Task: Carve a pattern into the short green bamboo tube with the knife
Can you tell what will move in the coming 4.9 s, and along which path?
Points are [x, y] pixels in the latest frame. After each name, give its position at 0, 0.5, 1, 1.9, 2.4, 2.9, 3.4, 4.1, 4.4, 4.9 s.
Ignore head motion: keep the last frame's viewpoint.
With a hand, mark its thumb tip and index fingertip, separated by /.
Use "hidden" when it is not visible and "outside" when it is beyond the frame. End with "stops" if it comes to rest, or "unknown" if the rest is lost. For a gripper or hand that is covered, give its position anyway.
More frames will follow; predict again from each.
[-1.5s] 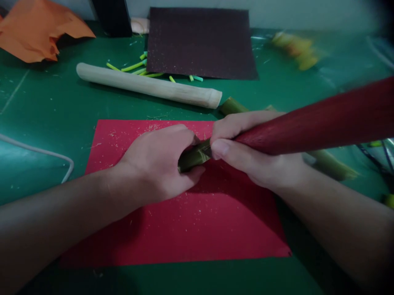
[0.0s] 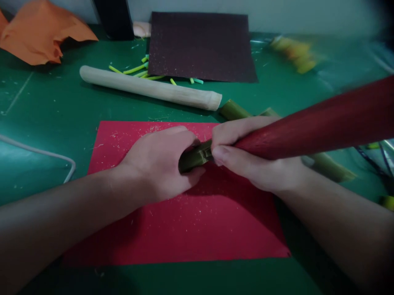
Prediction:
red-handled carving knife: [302, 131] [303, 133] [299, 130] [317, 145] [312, 113] [314, 120] [318, 127] [317, 135] [326, 123] [319, 116]

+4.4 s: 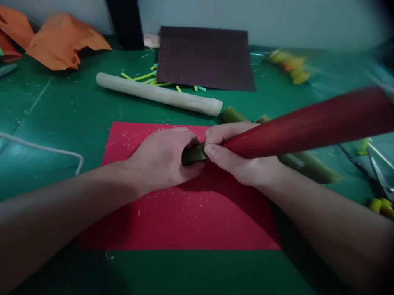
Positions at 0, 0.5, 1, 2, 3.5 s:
red-handled carving knife: [299, 129] [293, 124] [303, 125] [299, 130] [328, 155]
short green bamboo tube: [195, 154] [195, 154] [194, 154] [193, 154] [203, 156]
left hand: [197, 161]/[189, 158] [198, 163]/[189, 158] [199, 162]/[191, 157] [199, 161]/[189, 157] [191, 157]/[198, 155]
right hand: [203, 147]/[218, 160] [206, 142]/[224, 155] [208, 148]/[221, 163] [204, 152]/[217, 165] [277, 120]/[263, 140]

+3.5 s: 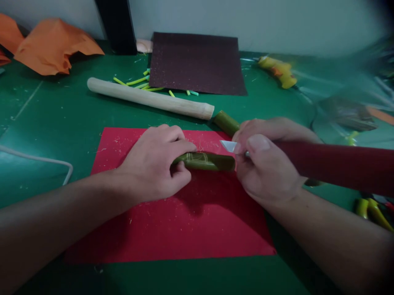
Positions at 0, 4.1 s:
red-handled carving knife: [314, 161] [260, 172]
short green bamboo tube: [196, 161] [171, 197]
left hand: [184, 162]/[192, 160] [193, 118]/[192, 146]
right hand: [264, 126]/[252, 146] [181, 185]/[193, 204]

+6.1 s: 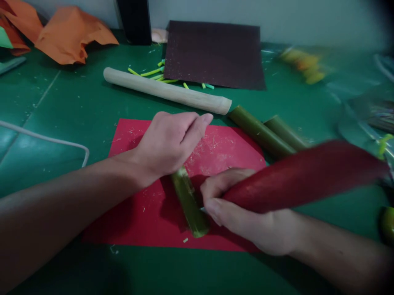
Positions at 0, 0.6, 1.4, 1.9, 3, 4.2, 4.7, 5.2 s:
red-handled carving knife: hidden [288, 157] [324, 156] [321, 155] [323, 149] [362, 141] [361, 121] [351, 114]
short green bamboo tube: [185, 191] [189, 186] [204, 168] [204, 169] [205, 165] [213, 156] [213, 154] [212, 153]
left hand: [214, 116]/[203, 142] [213, 111]/[201, 140] [215, 120]/[206, 136] [211, 134]/[206, 138] [214, 135]/[203, 141] [205, 159]/[203, 151] [207, 158]/[216, 148] [207, 158]/[210, 152]

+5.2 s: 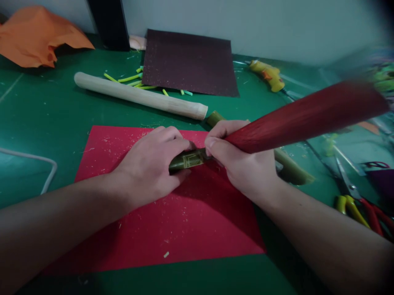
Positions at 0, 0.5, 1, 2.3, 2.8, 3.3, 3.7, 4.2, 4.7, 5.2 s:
red-handled carving knife: [295, 122] [294, 131] [295, 134] [280, 143] [283, 136] [289, 138] [283, 146] [289, 135] [282, 148] [287, 139]
right hand: [206, 140]/[214, 155] [205, 139]/[212, 157] [204, 143]/[211, 160] [197, 152]/[208, 168] [199, 153]/[211, 168] [201, 143]/[210, 160] [197, 156]/[211, 172] [198, 145]/[211, 161] [195, 158]/[211, 173] [198, 152]/[215, 167]

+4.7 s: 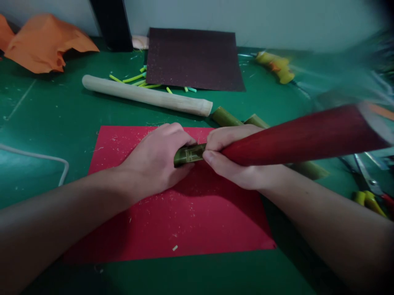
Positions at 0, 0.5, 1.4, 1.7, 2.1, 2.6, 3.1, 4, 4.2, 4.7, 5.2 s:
red-handled carving knife: [292, 140] [297, 130] [303, 132] [306, 146] [288, 150] [163, 47] [160, 88] [128, 89] [136, 93] [133, 91] [126, 96]
short green bamboo tube: [191, 154] [193, 153] [195, 154] [191, 155] [188, 156] [185, 158] [184, 133] [181, 152] [184, 147] stops
left hand: [196, 158]/[192, 152] [193, 159]/[192, 153] [191, 158]/[192, 153] [216, 162]/[219, 132] [236, 170]/[246, 141] [167, 91]/[187, 91] [165, 106]/[173, 104] [168, 95]/[162, 97] [172, 90]/[174, 104] [164, 76]/[172, 101] [176, 98]/[168, 96]
right hand: [202, 154]/[218, 168] [204, 148]/[222, 162] [205, 134]/[218, 152] [197, 141]/[212, 155] unknown

